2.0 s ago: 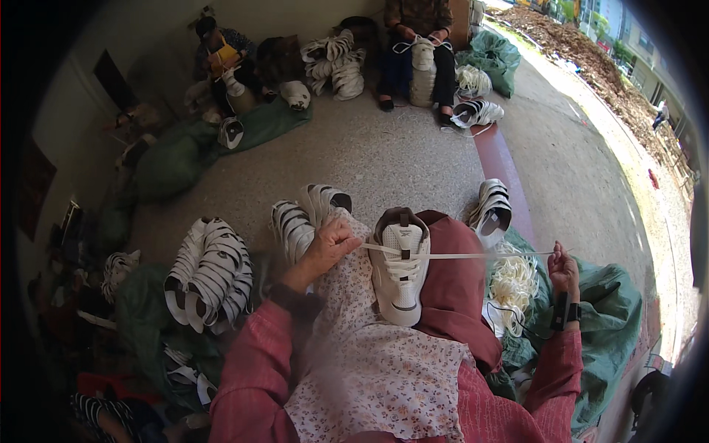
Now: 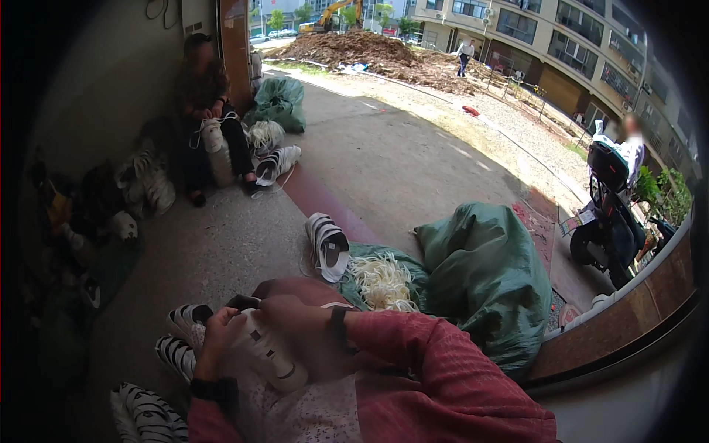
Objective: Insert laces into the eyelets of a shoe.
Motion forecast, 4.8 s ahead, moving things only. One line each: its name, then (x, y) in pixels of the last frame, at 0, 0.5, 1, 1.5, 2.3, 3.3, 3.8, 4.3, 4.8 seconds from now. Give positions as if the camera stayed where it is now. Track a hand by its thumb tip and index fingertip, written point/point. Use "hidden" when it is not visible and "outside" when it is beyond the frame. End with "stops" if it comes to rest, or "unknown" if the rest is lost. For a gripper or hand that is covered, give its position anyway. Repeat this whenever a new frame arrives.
flat white shoelace: (261, 338) (260, 336) (254, 340) (266, 335) hidden hidden (275, 333) (272, 325) (273, 326)
left hand: (243, 318)/(241, 312) (238, 329)/(238, 323) (235, 337)/(235, 329) (232, 321)/(236, 314) (231, 321)/(236, 313) (238, 326)/(245, 324) (230, 314)/(239, 315) stops
right hand: (268, 321)/(266, 317) (259, 314)/(270, 315) (270, 333)/(272, 329) (268, 326)/(269, 323) (268, 326)/(267, 320) (239, 360)/(239, 352) (267, 324)/(260, 301) (277, 305)/(282, 279) (277, 304)/(296, 274)

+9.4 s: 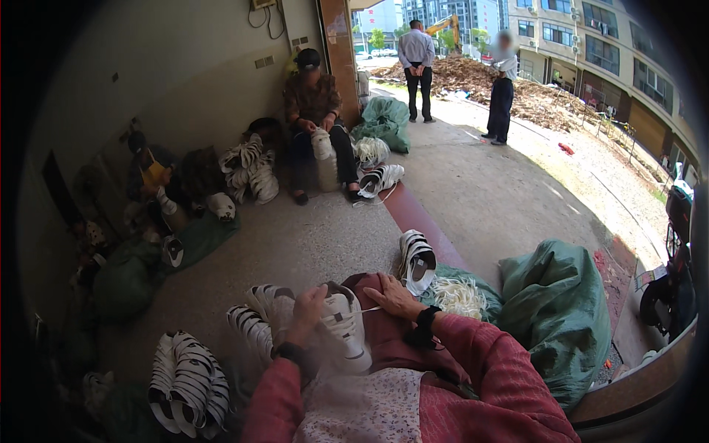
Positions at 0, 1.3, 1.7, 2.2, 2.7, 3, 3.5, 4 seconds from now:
flat white shoelace: (352, 313) (349, 319) (360, 311) (366, 319) (354, 317) stops
left hand: (322, 286)/(324, 296) (340, 298)/(341, 294) (343, 302)/(343, 298) (351, 311)/(350, 307) stops
right hand: (367, 290)/(382, 273) (370, 325)/(365, 317) (449, 270)/(442, 272) (473, 284)/(469, 282) (369, 306)/(369, 303) (366, 312)/(366, 312) (362, 309)/(363, 315) (361, 303)/(354, 296)

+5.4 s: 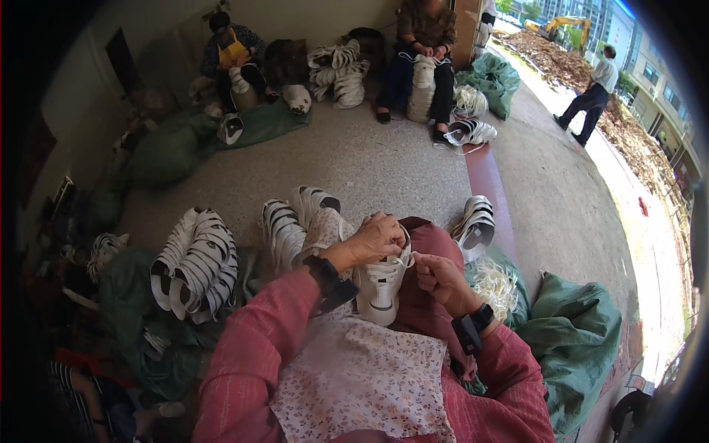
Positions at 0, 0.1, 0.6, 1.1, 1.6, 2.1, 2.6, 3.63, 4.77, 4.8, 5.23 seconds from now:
white sneaker with brown collar: (379, 276) (381, 275) (381, 272) (380, 272) (381, 272) (383, 273) (379, 275) (380, 271) (389, 262) stops
flat white shoelace: (397, 261) (397, 260) (385, 257) (366, 260) (375, 260) (385, 258) (389, 260) (388, 261) (371, 253) (370, 254) (363, 250)
left hand: (397, 253)/(397, 245) (399, 252)/(398, 245) (368, 196)/(376, 205) (349, 265)/(357, 259) (355, 251)/(365, 245) (376, 244)/(380, 241) (394, 255)/(398, 247) (395, 250)/(390, 247) (363, 259)/(358, 246) (364, 260)/(357, 244) (363, 260)/(353, 236)
right hand: (420, 253)/(417, 260) (420, 252)/(418, 253) (432, 247)/(423, 248) (402, 261)/(402, 256) (406, 259)/(405, 254) (417, 263)/(411, 253) (407, 268)/(413, 260) (411, 267)/(418, 263) outside outside (405, 414)/(366, 366)

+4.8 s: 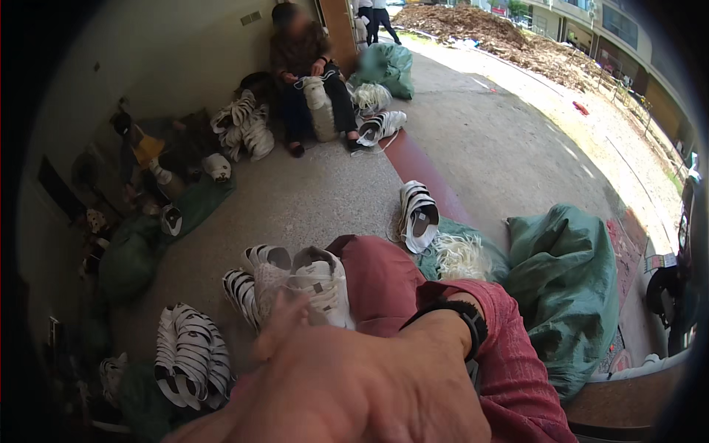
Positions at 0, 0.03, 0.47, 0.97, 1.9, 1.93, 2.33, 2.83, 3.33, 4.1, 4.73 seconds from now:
white sneaker with brown collar: (325, 288) (325, 288) (325, 288) (325, 288) (325, 300) stops
flat white shoelace: (312, 287) (312, 289) (304, 287) (304, 288) (298, 290) (298, 291) (302, 290) (311, 290) (303, 297) (312, 298) (310, 303)
left hand: (306, 296)/(300, 286) (307, 297)/(299, 285) (306, 297)/(292, 279) (307, 290)/(285, 267) (188, 314)/(201, 313) (187, 318)/(200, 318) (179, 340)/(182, 331) (175, 348)/(177, 340) (200, 329)/(213, 330) (302, 297)/(299, 303) (301, 291)/(291, 279)
right hand: outside outside (221, 417)/(189, 385) (236, 425)/(213, 408) (330, 275)/(336, 271) (330, 275)/(337, 271) (348, 237)/(341, 232) (417, 262)/(416, 261) (313, 291)/(314, 286) (313, 282)/(313, 282) (311, 287)/(310, 285)

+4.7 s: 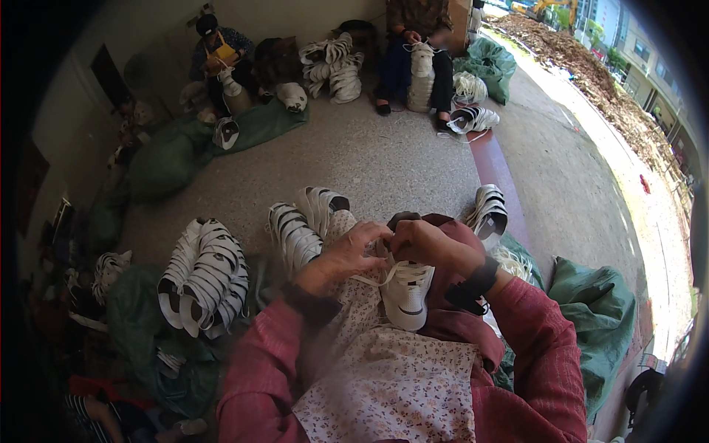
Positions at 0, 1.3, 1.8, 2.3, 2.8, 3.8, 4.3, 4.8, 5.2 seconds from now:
flat white shoelace: (391, 272) (415, 257) (413, 259) (416, 261) (408, 263) (414, 252) (412, 254) (409, 254) (405, 253)
left hand: (388, 256)/(383, 241) (384, 280)/(382, 275) (390, 268)/(385, 260) (405, 246)/(399, 242) (403, 254)/(410, 262) (344, 244)/(351, 259) (340, 248)/(345, 258) (322, 244)/(328, 245) (317, 245)/(325, 243)
right hand: (397, 256)/(396, 253) (514, 192)/(515, 196) (473, 227)/(467, 231) (449, 243)/(450, 261) (412, 231)/(397, 242) (505, 227)/(494, 224) (495, 232)/(485, 229) (488, 233)/(478, 230) (482, 224)/(473, 218)

